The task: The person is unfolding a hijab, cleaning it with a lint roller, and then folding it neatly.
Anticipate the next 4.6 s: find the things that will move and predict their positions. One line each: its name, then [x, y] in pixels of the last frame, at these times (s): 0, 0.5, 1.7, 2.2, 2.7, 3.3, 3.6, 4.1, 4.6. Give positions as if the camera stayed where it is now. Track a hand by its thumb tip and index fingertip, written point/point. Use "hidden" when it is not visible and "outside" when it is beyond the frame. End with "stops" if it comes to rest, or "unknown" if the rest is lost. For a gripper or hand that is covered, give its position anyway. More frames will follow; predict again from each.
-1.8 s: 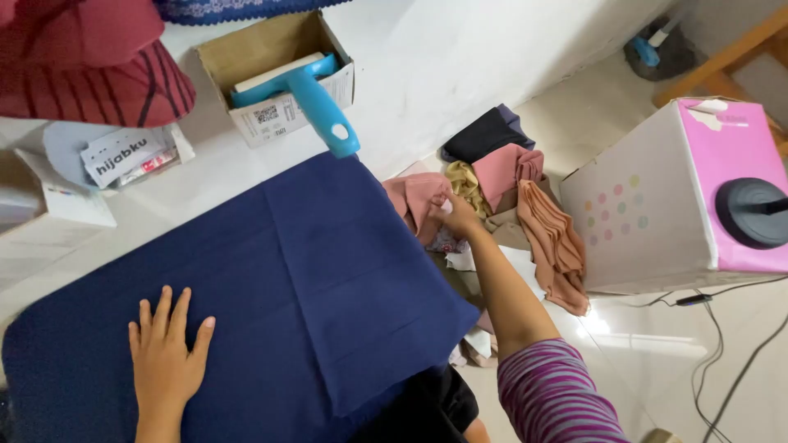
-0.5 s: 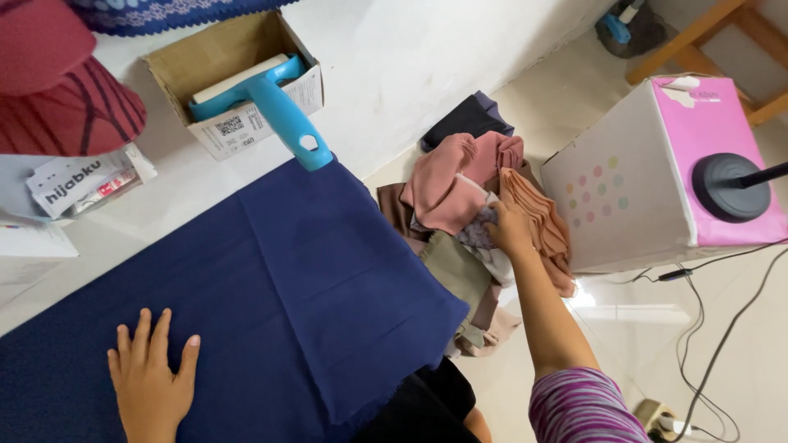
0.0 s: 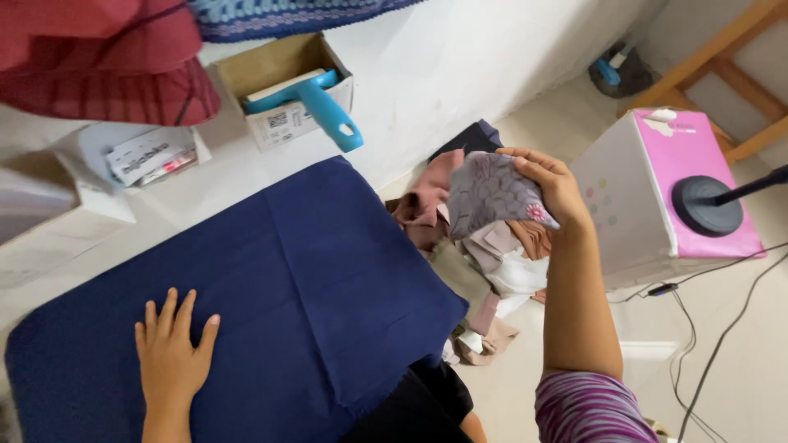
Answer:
grey floral hijab: [492, 194] [291, 333] [262, 349] [270, 346] [259, 314] [265, 311] [260, 314] [257, 316] [251, 322]
left hand: [216, 321]/[190, 297] [216, 354]/[230, 340] [200, 435]/[204, 426] [203, 396]/[204, 394] [176, 335]/[163, 328] [167, 322]/[162, 324] [145, 324]/[152, 328] [146, 326]/[154, 326] [196, 343]/[197, 342]
right hand: [520, 163]/[503, 154] [323, 294]/[303, 274] [352, 332]/[349, 328] [337, 310]/[334, 306] [303, 238]/[295, 224] [299, 243]/[291, 238] [298, 238]/[298, 240] [297, 295]/[292, 292] [280, 275]/[274, 265]

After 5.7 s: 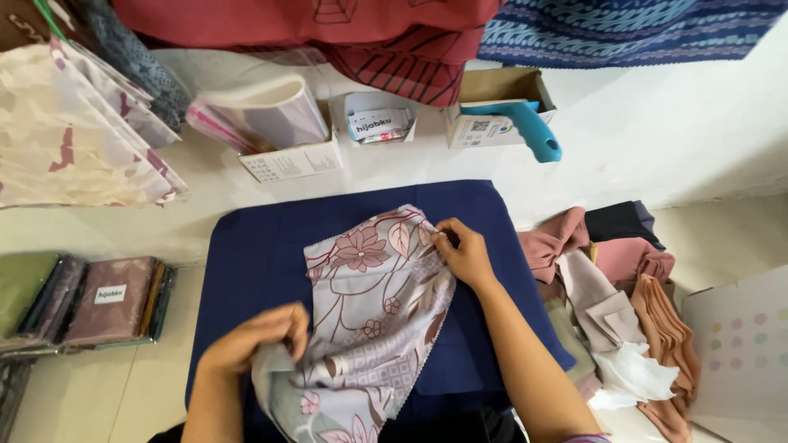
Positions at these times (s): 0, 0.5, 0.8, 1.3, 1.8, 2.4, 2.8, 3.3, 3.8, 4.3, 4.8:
grey floral hijab: [369, 322] [379, 327] [381, 325] [374, 330] [382, 324] [383, 329] [382, 331] [381, 332] [383, 332] [385, 328] [386, 325]
left hand: [288, 328]/[297, 337] [413, 236]/[407, 238] [405, 249]/[414, 245] [410, 255]/[412, 246] [333, 219]/[345, 211] [403, 245]/[400, 246] [385, 244]/[386, 245] [418, 252]/[415, 262] [417, 253]/[418, 259] [405, 251]/[410, 256] [407, 253]/[406, 255]
right hand: [435, 238]/[436, 232] [423, 261]/[421, 230] [415, 259]/[415, 245] [414, 253]/[418, 255] [466, 231]/[471, 224] [434, 245]/[445, 222] [431, 248]/[434, 242] [427, 250]/[436, 242] [431, 253]/[441, 241] [447, 239]/[449, 229] [442, 237]/[440, 245]

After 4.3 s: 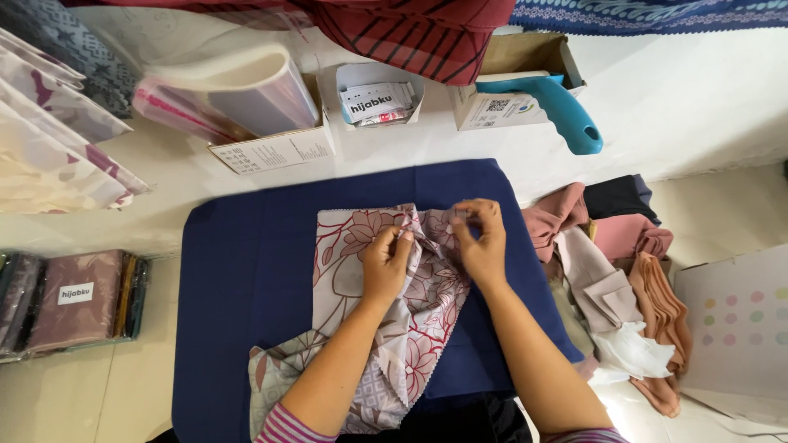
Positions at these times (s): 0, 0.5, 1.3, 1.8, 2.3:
grey floral hijab: [388, 320] [389, 317] [389, 311] [353, 297] [374, 355]
left hand: [408, 235]/[413, 239] [411, 237]/[409, 239] [360, 229]/[367, 223] [208, 228]/[206, 214] [332, 254]/[343, 252]
right hand: [453, 219]/[456, 209] [449, 219]/[446, 227] [460, 221]/[457, 224] [496, 211]/[493, 212] [359, 272]/[353, 218]

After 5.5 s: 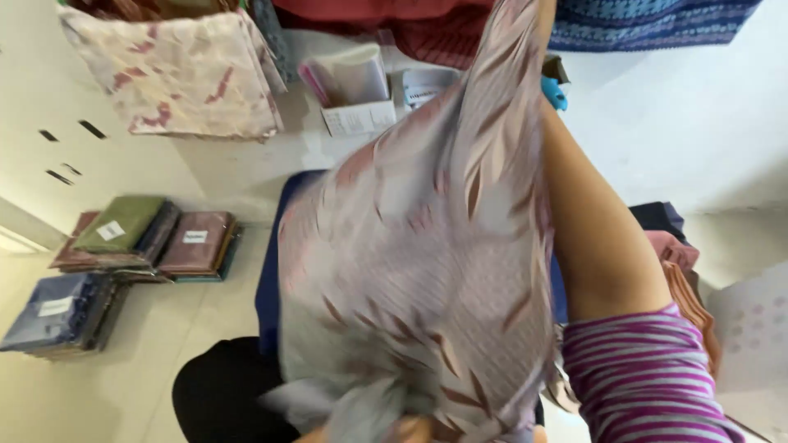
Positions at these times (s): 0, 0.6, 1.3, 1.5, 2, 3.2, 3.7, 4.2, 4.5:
grey floral hijab: [419, 258] [419, 310] [400, 292] [392, 288] [399, 290] [395, 280] [395, 278] [390, 288] [391, 285]
left hand: [346, 375]/[357, 360] [396, 337]/[409, 319] [279, 231]/[271, 229] [263, 235]/[257, 234] [261, 254]/[259, 244] [270, 254]/[256, 252] [260, 251]/[256, 256] [254, 258]/[253, 256] [248, 258]/[251, 255]

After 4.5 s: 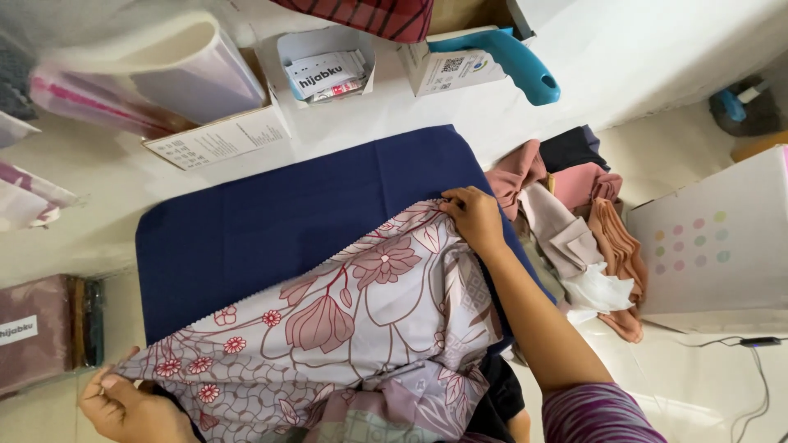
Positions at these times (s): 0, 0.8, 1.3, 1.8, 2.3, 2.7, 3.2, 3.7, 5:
grey floral hijab: [345, 335] [343, 325] [341, 322] [341, 324] [352, 322] [371, 337] [357, 398] [372, 384] [332, 296]
left hand: [106, 381]/[109, 373] [109, 377]/[114, 366] [105, 375]/[114, 375] [97, 374]/[103, 378] [154, 350]/[136, 343] [222, 306]/[205, 305] outside unknown
right hand: [440, 208]/[444, 196] [461, 173]/[458, 173] [451, 178]/[451, 165] [457, 179]/[462, 162] [505, 177]/[507, 174] [545, 167]/[547, 168] [770, 35]/[787, 34] outside [500, 112]/[500, 113]

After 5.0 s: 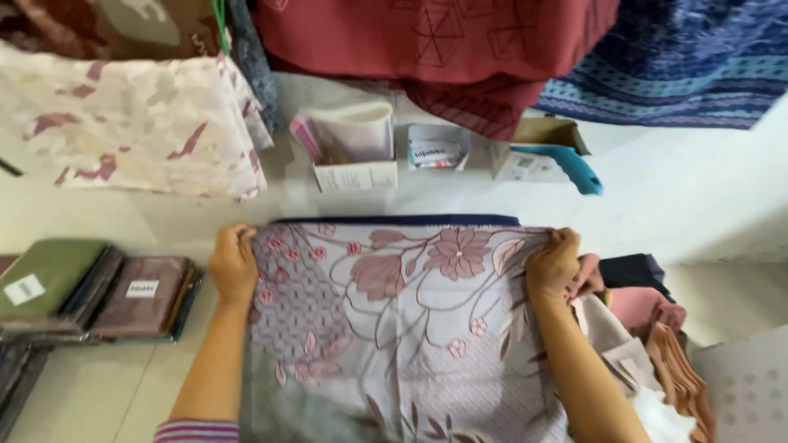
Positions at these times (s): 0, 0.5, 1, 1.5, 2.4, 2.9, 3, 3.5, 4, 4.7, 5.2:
grey floral hijab: [400, 330] [397, 294] [397, 298] [393, 319] [385, 338] [397, 341] stops
blue-handled lint roller: [563, 160] [563, 160] [563, 160] [563, 160] [563, 160] [563, 160] [563, 160] [563, 182] [295, 318] [520, 289] [387, 266]
left hand: [255, 227]/[245, 228] [286, 214]/[276, 212] [377, 239]/[375, 220] [318, 241]/[309, 233] [344, 327]/[341, 300] [276, 354]/[269, 324] [276, 352]/[267, 323] [281, 351]/[259, 324] [268, 341]/[256, 315] [289, 329]/[268, 305] [307, 266]/[297, 247]
right hand: [555, 233]/[555, 233] [509, 204]/[515, 208] [384, 244]/[384, 224] [455, 241]/[468, 221] [415, 331]/[417, 301] [606, 256]/[607, 251] [593, 200]/[614, 187] [560, 248]/[577, 223] [317, 301]/[345, 309] [543, 283]/[568, 295] [411, 249]/[428, 261]

